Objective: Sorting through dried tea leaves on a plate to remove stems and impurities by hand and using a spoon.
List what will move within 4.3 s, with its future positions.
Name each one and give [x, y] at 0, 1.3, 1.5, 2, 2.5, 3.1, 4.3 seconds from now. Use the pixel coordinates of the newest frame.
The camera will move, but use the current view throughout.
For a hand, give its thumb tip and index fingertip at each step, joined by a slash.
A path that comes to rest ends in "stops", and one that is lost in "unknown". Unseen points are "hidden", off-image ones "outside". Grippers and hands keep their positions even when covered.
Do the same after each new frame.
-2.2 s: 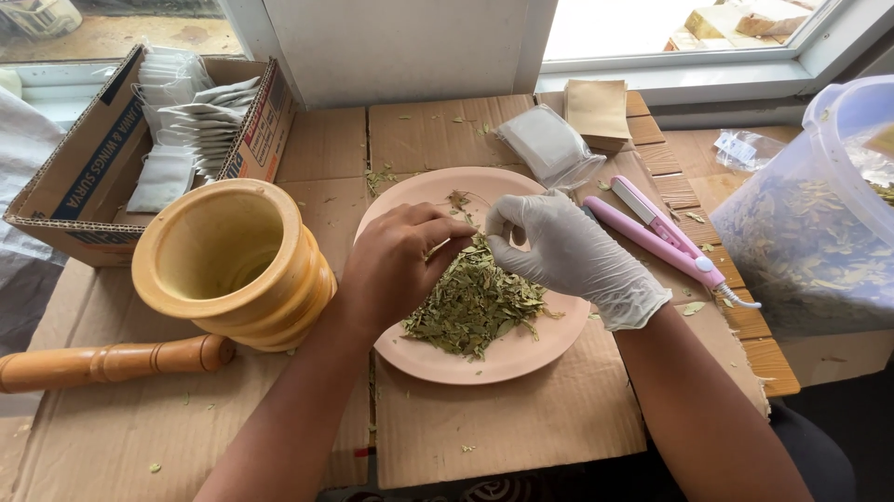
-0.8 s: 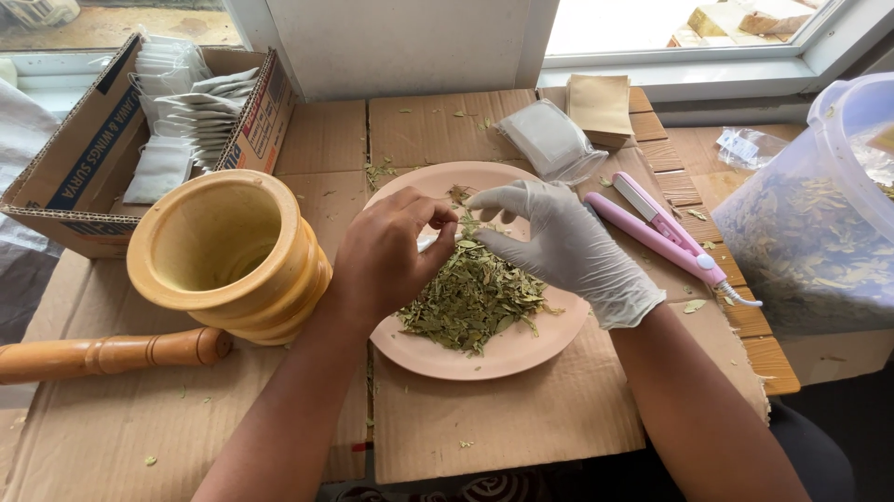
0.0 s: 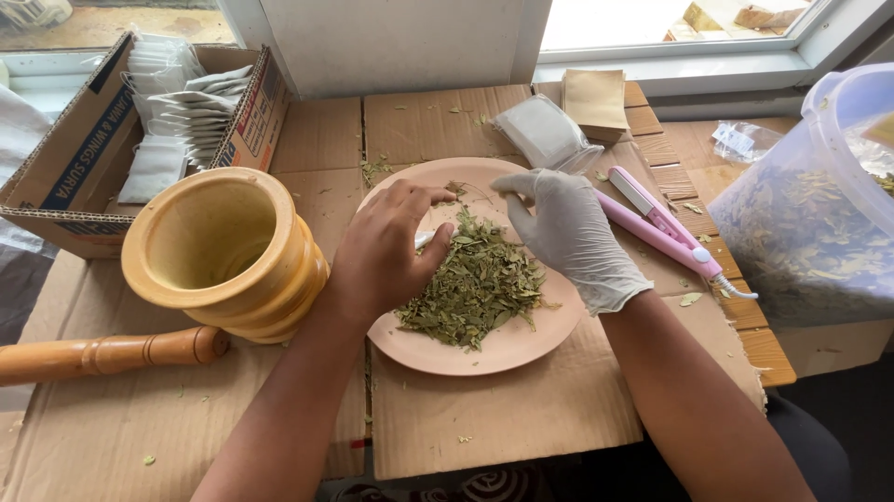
white plastic spoon: [426, 238] [446, 216] [452, 205] [437, 164] [417, 152] [425, 157] [427, 160]
left hand: [447, 226]/[453, 199] [414, 210]/[402, 218] [411, 197]/[406, 200] [381, 179]/[389, 167] [368, 188]/[381, 144] [374, 189]/[386, 145] [375, 189]/[389, 143]
right hand: [511, 198]/[492, 193] [505, 219]/[465, 203] [514, 210]/[469, 191] [508, 195]/[502, 134] [496, 227]/[461, 210] [524, 227]/[498, 192] [482, 246]/[451, 245]

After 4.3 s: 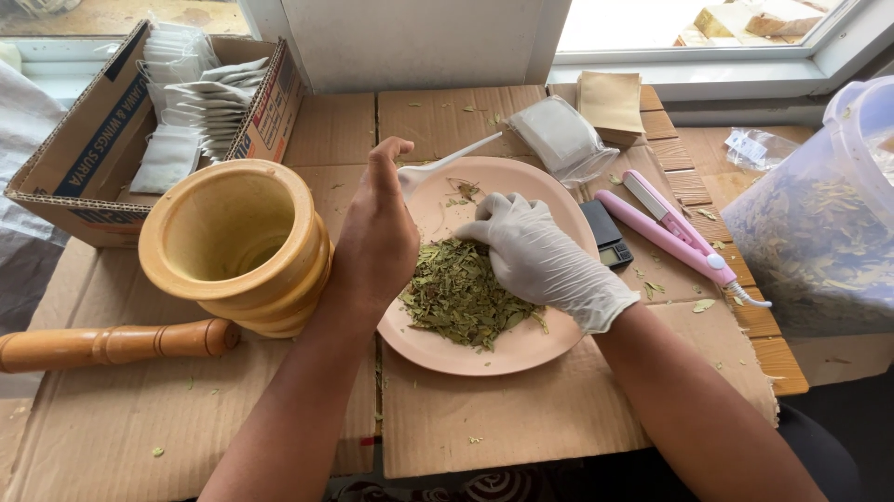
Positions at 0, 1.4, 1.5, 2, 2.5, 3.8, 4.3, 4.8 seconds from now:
white plastic spoon: [447, 159] [465, 205] [468, 206] [463, 222] [465, 224] [452, 218] stops
pile of dried green tea leaves: [467, 290] [480, 285] stops
left hand: [392, 187]/[408, 140] [405, 206]/[432, 187] [408, 211]/[435, 192] [416, 215]/[425, 203] [430, 233]/[428, 214] [421, 259]/[445, 242] [443, 277]/[452, 232] [457, 275]/[462, 248]
right hand: [495, 247]/[463, 245] [537, 186]/[524, 176] [523, 201]/[508, 194] [512, 212]/[503, 206] [523, 242]/[509, 236] [530, 233]/[482, 232] [520, 249]/[494, 247] [496, 261]/[480, 250]

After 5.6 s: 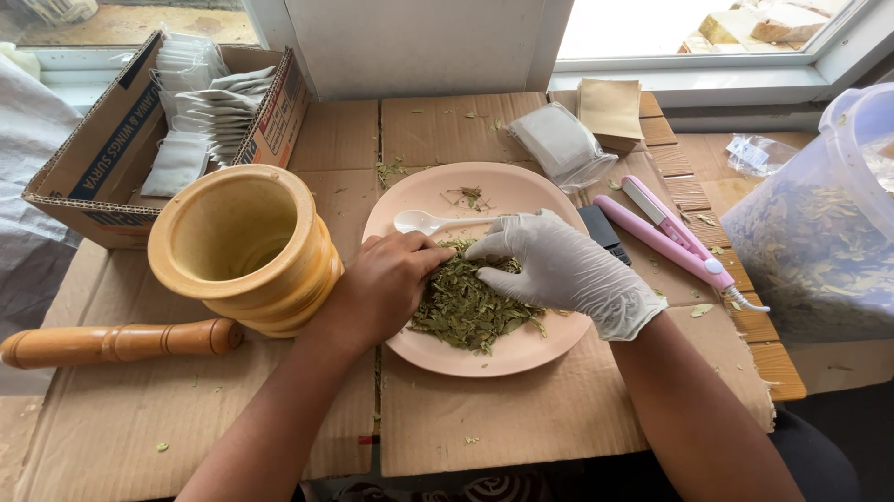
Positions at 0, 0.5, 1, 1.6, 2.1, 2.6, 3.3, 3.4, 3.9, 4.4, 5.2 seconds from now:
left hand: [426, 267]/[451, 257] [448, 262]/[449, 257] [450, 264]/[447, 258] [460, 261]/[456, 258] [459, 254]/[455, 255] [456, 252]/[449, 253] [444, 259]/[448, 252] [445, 261]/[451, 251] [469, 290]/[467, 263] [460, 344]/[461, 265] [466, 293]/[462, 274]
right hand: [479, 279]/[464, 266] [479, 276]/[467, 265] [481, 276]/[469, 262] [469, 262]/[459, 257] [473, 256]/[466, 258] [478, 247]/[471, 249] [479, 202]/[481, 188] [484, 210]/[476, 198] [508, 283]/[490, 266] [494, 297]/[477, 276] [491, 293]/[485, 291]

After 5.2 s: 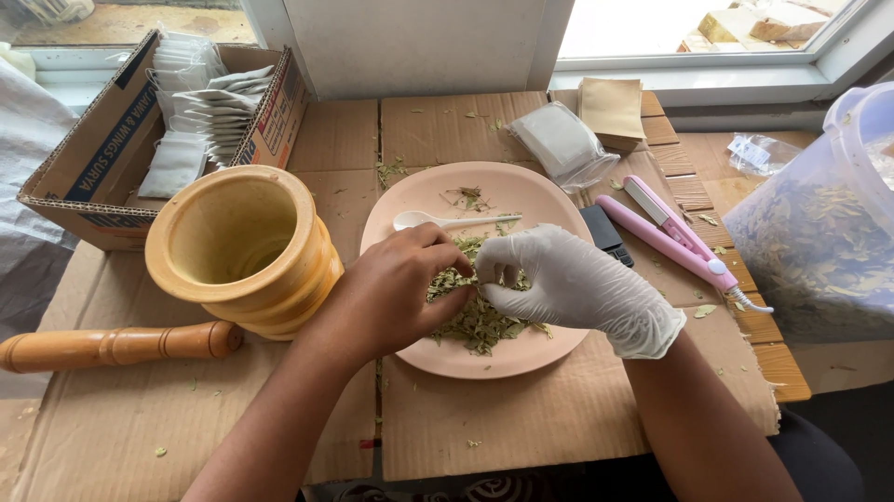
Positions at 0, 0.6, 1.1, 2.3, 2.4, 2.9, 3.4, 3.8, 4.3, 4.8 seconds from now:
left hand: [468, 295]/[464, 276] [459, 234]/[454, 242] [451, 220]/[453, 223] [458, 296]/[469, 262] [461, 292]/[466, 263] [455, 272]/[459, 269] [461, 272]/[467, 251] [471, 266]/[470, 265] [468, 247]/[466, 244] [469, 244]/[470, 240]
right hand: [493, 295]/[487, 293] [482, 262]/[482, 239] [479, 224]/[483, 223] [495, 255]/[469, 238] [488, 279]/[463, 261] [483, 270]/[465, 268] [483, 250]/[466, 242] [498, 263]/[478, 260] [490, 256]/[473, 244] [482, 248]/[467, 242]

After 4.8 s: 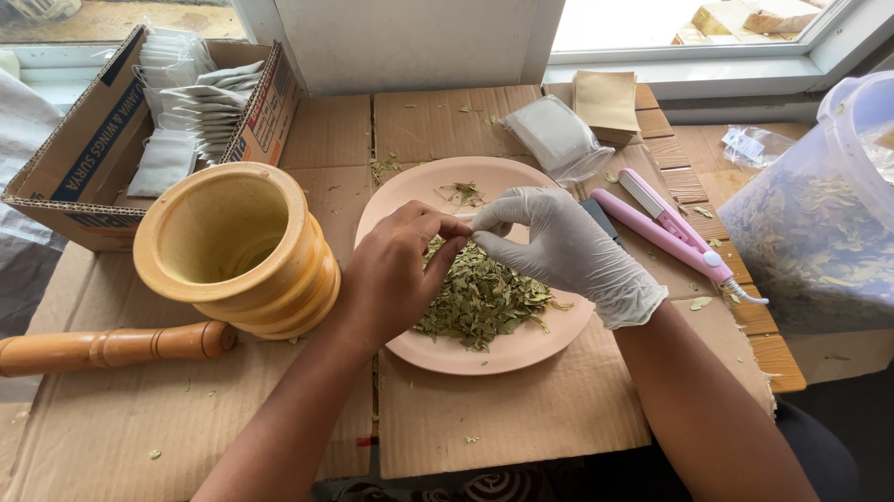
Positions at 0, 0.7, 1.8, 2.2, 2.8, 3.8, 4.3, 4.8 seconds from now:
left hand: [463, 239]/[464, 235] [458, 236]/[453, 236] [450, 257]/[449, 258] [433, 246]/[437, 241] [462, 249]/[463, 245] [445, 255]/[439, 262] [451, 239]/[457, 235] [460, 245]/[457, 211]
right hand: [476, 243]/[461, 237] [472, 227]/[464, 225] [484, 264]/[469, 262] [475, 263]/[460, 262] [475, 247]/[470, 249] [516, 284]/[510, 273] [504, 257]/[484, 249] [483, 262]/[470, 240]

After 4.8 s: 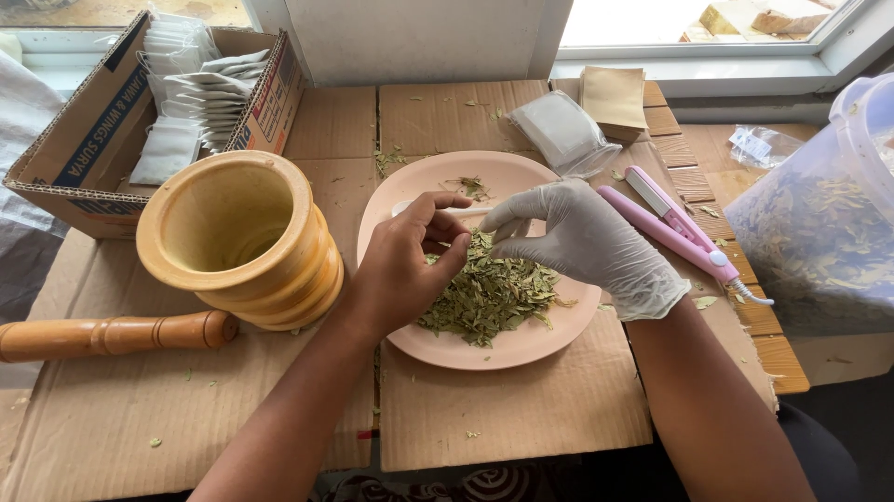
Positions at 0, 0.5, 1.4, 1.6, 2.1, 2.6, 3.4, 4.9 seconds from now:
left hand: [466, 239]/[464, 204] [468, 244]/[467, 199] [459, 240]/[436, 164] [458, 238]/[442, 168] [452, 226]/[461, 218] [461, 222]/[462, 210] [464, 233]/[440, 186] [466, 245]/[461, 244]
right hand: [489, 257]/[477, 234] [482, 251]/[466, 226] [492, 238]/[472, 212] [492, 231]/[476, 214] [490, 237]/[477, 236] [472, 231]/[462, 222] [456, 240]/[447, 218] [484, 244]/[465, 237]

